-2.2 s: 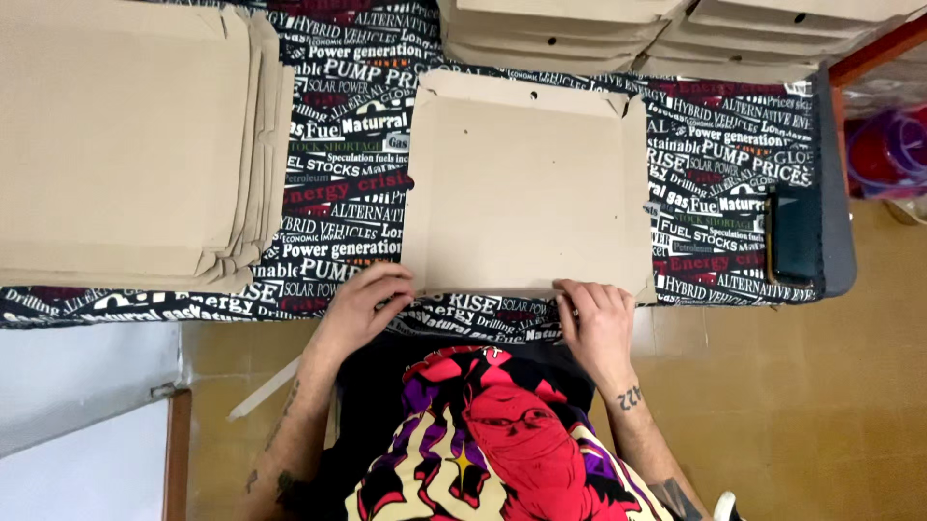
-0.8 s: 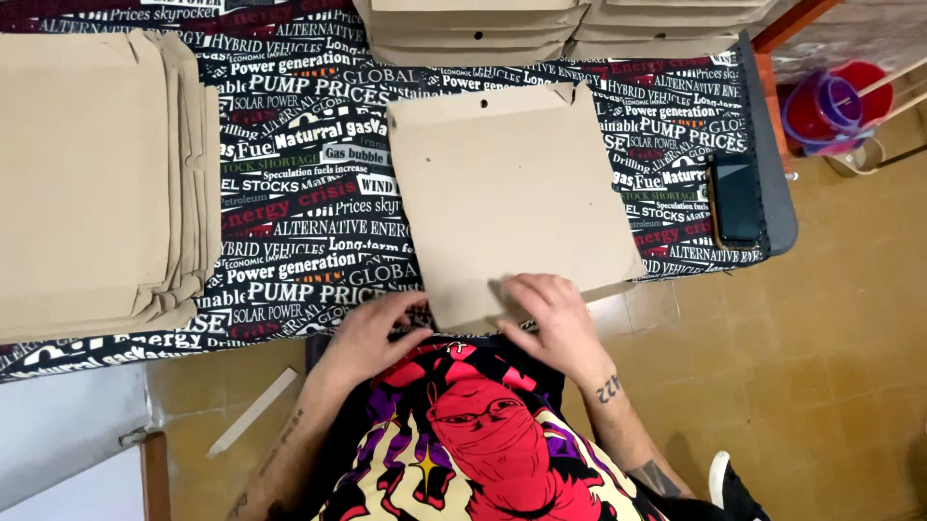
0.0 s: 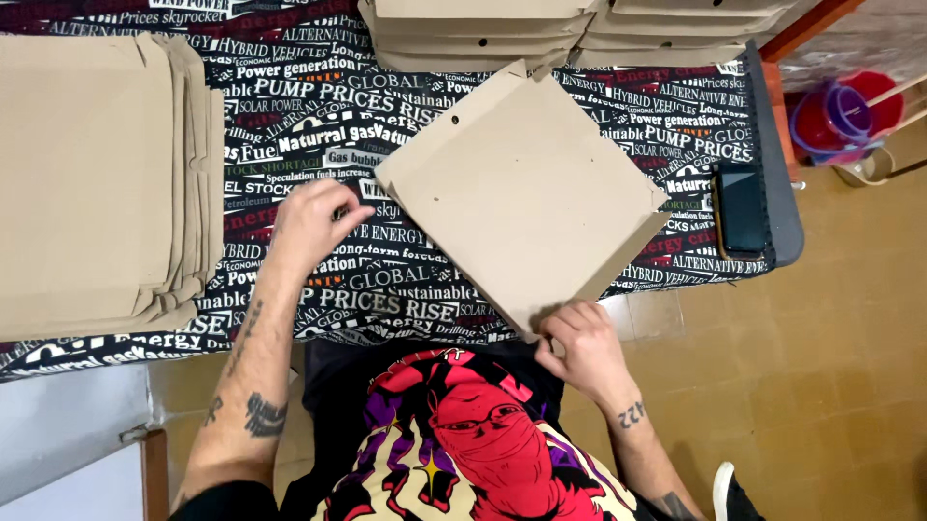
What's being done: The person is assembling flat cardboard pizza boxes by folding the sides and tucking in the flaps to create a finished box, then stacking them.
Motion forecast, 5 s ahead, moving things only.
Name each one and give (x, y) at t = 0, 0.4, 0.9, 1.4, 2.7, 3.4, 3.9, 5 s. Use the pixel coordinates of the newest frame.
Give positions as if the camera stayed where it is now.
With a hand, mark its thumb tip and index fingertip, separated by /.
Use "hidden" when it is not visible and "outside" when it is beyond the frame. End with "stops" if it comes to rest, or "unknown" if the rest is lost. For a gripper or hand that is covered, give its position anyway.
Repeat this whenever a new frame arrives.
cardboard pizza box lid: (521, 200) (523, 198) (537, 200) (537, 196) (504, 256) (509, 248) stops
left hand: (373, 213)/(359, 212) (360, 192)/(375, 167) (406, 221)/(406, 217) (412, 255)/(416, 253) (385, 214)/(388, 168) (383, 200)/(390, 182) (381, 208)/(397, 195) (371, 201)/(369, 166)
right hand: (532, 337)/(538, 335) (515, 323)/(508, 306) (548, 327)/(531, 313) (566, 326)/(549, 317) (586, 337)/(574, 342) (582, 332)/(571, 338) stops

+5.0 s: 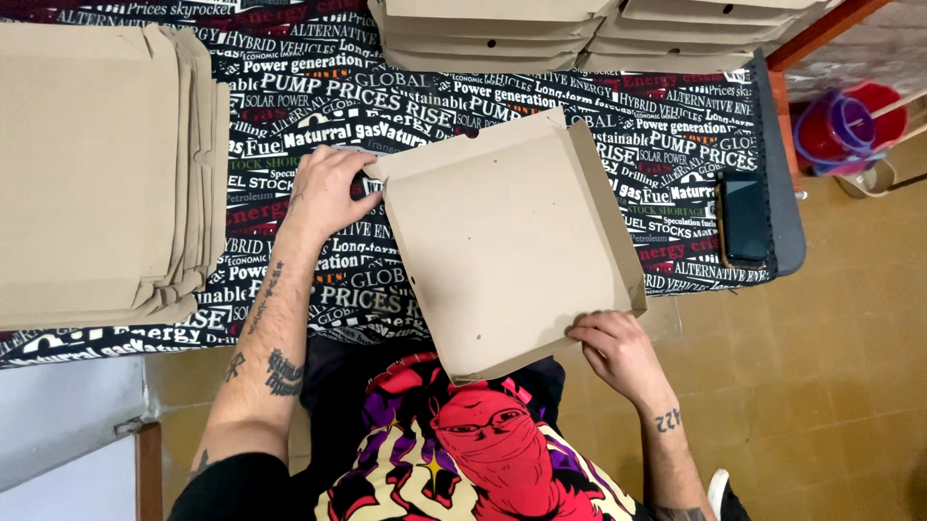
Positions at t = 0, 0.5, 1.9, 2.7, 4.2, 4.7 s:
cardboard pizza box lid: (510, 246) (513, 246) (561, 220) (593, 194) stops
cardboard pizza box base: (84, 168) (84, 168) (84, 168) outside (285, 231) (279, 232)
left hand: (377, 196)/(376, 161) (384, 209)/(391, 185) (353, 196)/(352, 171) (186, 244)/(200, 248) (327, 371)/(322, 349) (328, 368)/(323, 347)
right hand: (584, 336)/(571, 338) (584, 335)/(571, 337) (606, 324)/(595, 317) (549, 284)/(550, 267) (474, 159)/(458, 158) (464, 154)/(446, 149)

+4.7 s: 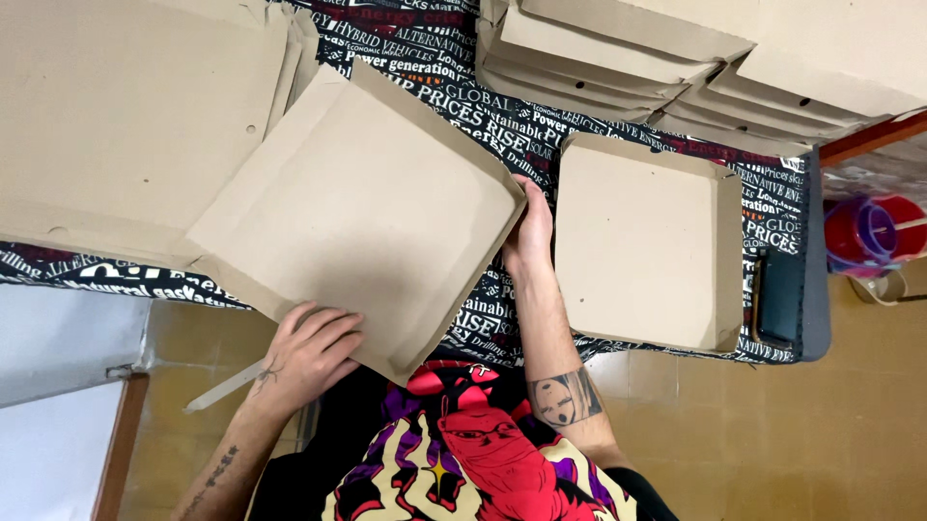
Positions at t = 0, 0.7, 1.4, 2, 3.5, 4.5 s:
cardboard pizza box lid: (647, 243) (647, 243) (647, 243) (645, 242) (732, 230) (549, 218)
cardboard pizza box base: (359, 220) (372, 167) (393, 164) (414, 167) (510, 220) hidden
left hand: (360, 358)/(361, 336) (443, 282)/(424, 271) (289, 277)/(288, 273) (328, 277)/(322, 260) (401, 309)/(394, 306) (449, 296)/(415, 240)
right hand: (531, 185)/(514, 176) (468, 266)/(464, 235) (492, 274)/(479, 268) (585, 318)/(581, 313) (726, 344)/(771, 339) (479, 310)/(488, 270)

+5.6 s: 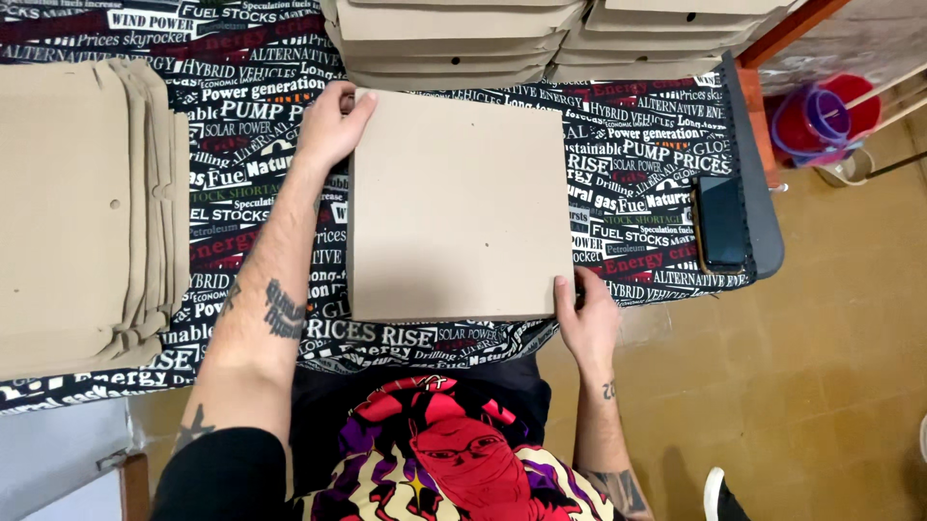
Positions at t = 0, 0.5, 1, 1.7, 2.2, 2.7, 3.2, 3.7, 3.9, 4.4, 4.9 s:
cardboard pizza box lid: (461, 204) (465, 191) (473, 196) (468, 211) (475, 206) (522, 196) (626, 90) outside outside outside outside
cardboard pizza box lid: (61, 214) (61, 214) (61, 214) (61, 214) (61, 214) (61, 214) (61, 214) (61, 214) (61, 214) (24, 216) outside
left hand: (369, 94)/(349, 85) (382, 87)/(364, 99) (369, 90)/(368, 102) (371, 98)/(366, 125) (355, 90)/(342, 111) (409, 156)/(368, 106) (458, 127)/(399, 72) (331, 190)/(291, 129) (198, 220)/(158, 195) (136, 276)/(139, 286) (104, 301)/(105, 296)
right hand: (563, 279)/(570, 270) (558, 282)/(565, 270) (570, 284)/(581, 257) (564, 293)/(581, 261) (569, 296)/(585, 265) (622, 288)/(637, 257) (592, 282)/(607, 275) (779, 109)/(821, 102) (789, 22)/(812, 18) outside outside

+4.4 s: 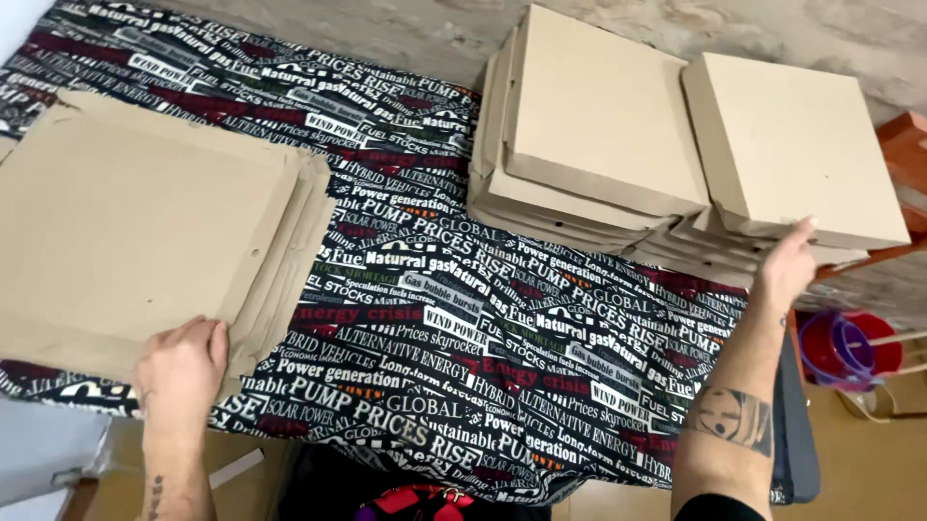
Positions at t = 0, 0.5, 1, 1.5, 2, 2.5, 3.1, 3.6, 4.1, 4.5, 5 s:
cardboard pizza box lid: (794, 149) (789, 152) (821, 281) stops
cardboard pizza box lid: (145, 239) (97, 250) (297, 320) (374, 351) (372, 347) (461, 379) (545, 353) (542, 355) (511, 387) (506, 400) (501, 402)
left hand: (225, 326)/(221, 335) (197, 345)/(200, 340) (353, 472)/(352, 462) outside/(384, 513) (350, 507)/(359, 499) outside (443, 433)/(438, 431) (454, 456)/(461, 420) (386, 456)/(384, 451) (372, 473)/(372, 470) (371, 470)/(370, 462)
right hand: (810, 224)/(783, 244) (730, 215)/(769, 203) (510, 314)/(499, 288) (558, 338)/(542, 318) (546, 335)/(536, 315) (616, 417)/(605, 409) (513, 471)/(524, 442) (498, 469)/(487, 458) (680, 407)/(680, 390) (634, 380)/(641, 361) (643, 372)/(632, 353)

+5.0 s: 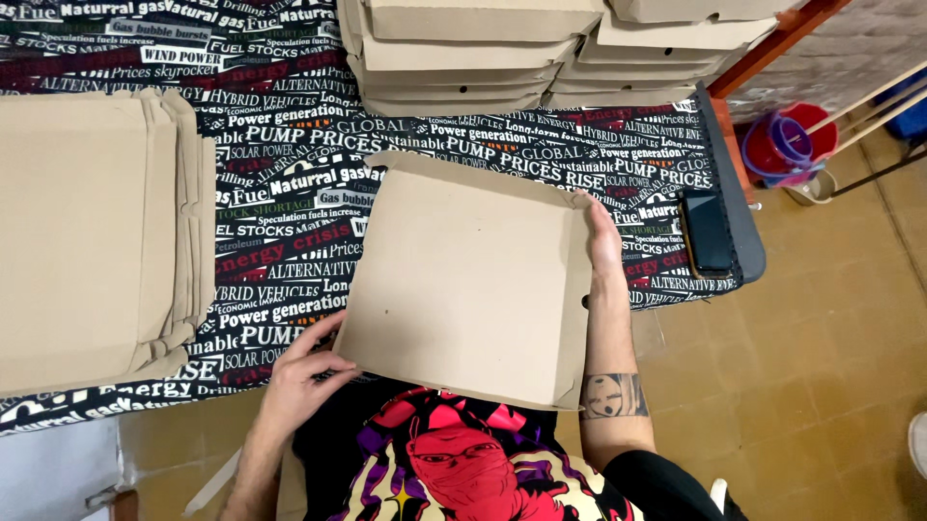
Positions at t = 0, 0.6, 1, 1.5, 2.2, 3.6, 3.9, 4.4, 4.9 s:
cardboard pizza box lid: (468, 281) (467, 281) (464, 282) (456, 239) (478, 254) (491, 250) (500, 257) stops
left hand: (356, 372)/(353, 366) (354, 371)/(350, 368) (355, 371)/(350, 369) (427, 358)/(419, 359) (321, 326)/(345, 292) (393, 170)/(382, 146) (408, 147)/(411, 147) (410, 158)/(415, 164) (405, 173)/(405, 176)
right hand: (589, 206)/(576, 193) (594, 202)/(592, 204) (583, 201)/(563, 193) (565, 270)/(561, 248) (540, 378)/(565, 370) (567, 356)/(580, 358) (576, 359)/(593, 363) (583, 352)/(604, 358) (570, 363)/(586, 343)

